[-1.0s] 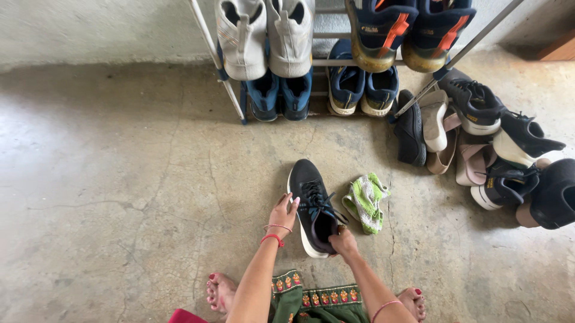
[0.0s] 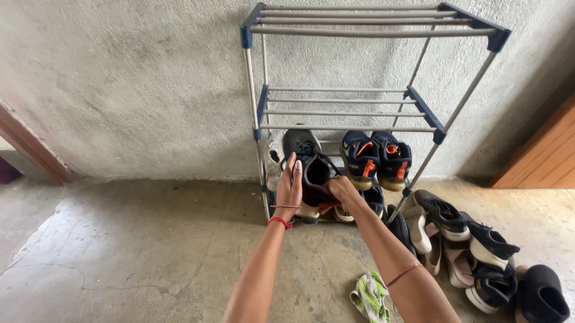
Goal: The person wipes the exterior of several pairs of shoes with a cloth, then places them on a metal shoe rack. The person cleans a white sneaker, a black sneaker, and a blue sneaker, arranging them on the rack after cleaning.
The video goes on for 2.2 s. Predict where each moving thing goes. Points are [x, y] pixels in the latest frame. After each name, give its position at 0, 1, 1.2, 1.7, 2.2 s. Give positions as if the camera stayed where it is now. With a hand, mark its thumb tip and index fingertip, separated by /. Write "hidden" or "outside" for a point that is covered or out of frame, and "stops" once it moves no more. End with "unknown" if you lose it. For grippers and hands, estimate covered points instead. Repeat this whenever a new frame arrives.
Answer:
black sneaker with white sole: [308, 168] [291, 102] [289, 101] [286, 97] [286, 91]
left hand: [298, 165]/[293, 153] [285, 116]/[285, 105] [278, 114]/[280, 103] [281, 103]/[276, 97] [278, 96]/[267, 90]
right hand: [325, 185]/[320, 190] [304, 115]/[303, 106] [292, 134]/[295, 114] [288, 120]/[294, 106] [288, 112]/[292, 96]

